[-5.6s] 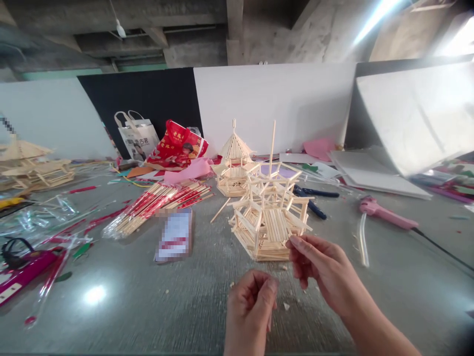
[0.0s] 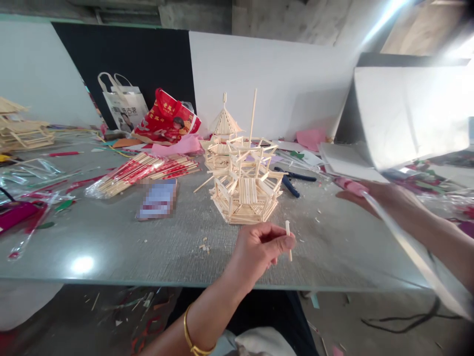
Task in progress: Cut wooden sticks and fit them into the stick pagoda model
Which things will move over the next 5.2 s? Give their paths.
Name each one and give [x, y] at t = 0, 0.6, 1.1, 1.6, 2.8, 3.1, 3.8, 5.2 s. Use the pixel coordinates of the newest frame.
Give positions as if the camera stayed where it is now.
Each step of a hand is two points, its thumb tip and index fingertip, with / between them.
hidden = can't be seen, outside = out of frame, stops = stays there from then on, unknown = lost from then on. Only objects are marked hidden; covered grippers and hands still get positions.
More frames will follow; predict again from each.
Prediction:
short wooden stick: [289, 240] [285, 243] [283, 233] [264, 224] [258, 193] stops
left hand: [297, 240]/[295, 243] [292, 238]/[289, 246] [287, 228]/[290, 234] [266, 217]/[273, 223] [238, 224]/[246, 229] [238, 224]/[246, 231] [239, 225]/[245, 232] [239, 228]/[244, 234]

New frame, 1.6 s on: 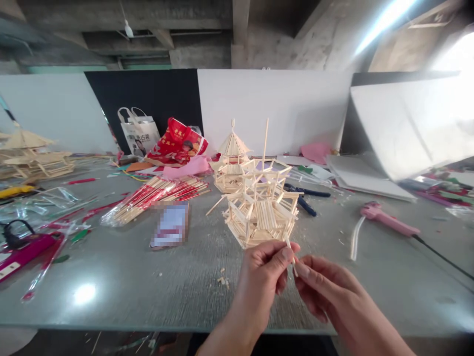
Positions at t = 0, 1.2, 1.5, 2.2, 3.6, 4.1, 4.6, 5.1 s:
short wooden stick: [291, 254] [278, 217] stops
left hand: [292, 246]/[300, 252] [262, 254]/[269, 258] [262, 254]/[269, 260] [263, 256]/[268, 262] [264, 259]/[267, 264] [264, 260]/[268, 265] [264, 260]/[267, 265] [265, 266]/[268, 271]
right hand: [299, 264]/[297, 288] [282, 224]/[283, 241] [281, 223]/[282, 240] [280, 223]/[281, 234] [279, 222]/[271, 232] [279, 223]/[272, 234] [278, 223]/[272, 234] [307, 274]/[317, 299]

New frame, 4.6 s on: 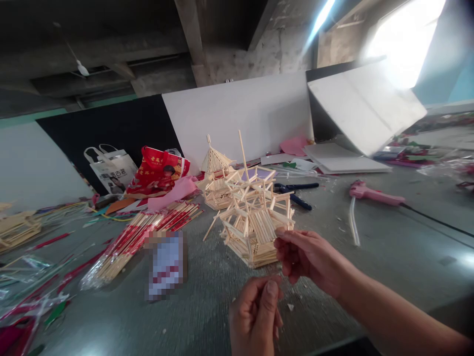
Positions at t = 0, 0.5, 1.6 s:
left hand: [274, 280]/[279, 283] [276, 286]/[282, 289] [304, 260]/[287, 233]
right hand: [278, 232]/[275, 246] [321, 279]/[338, 302] [339, 274]/[349, 299]

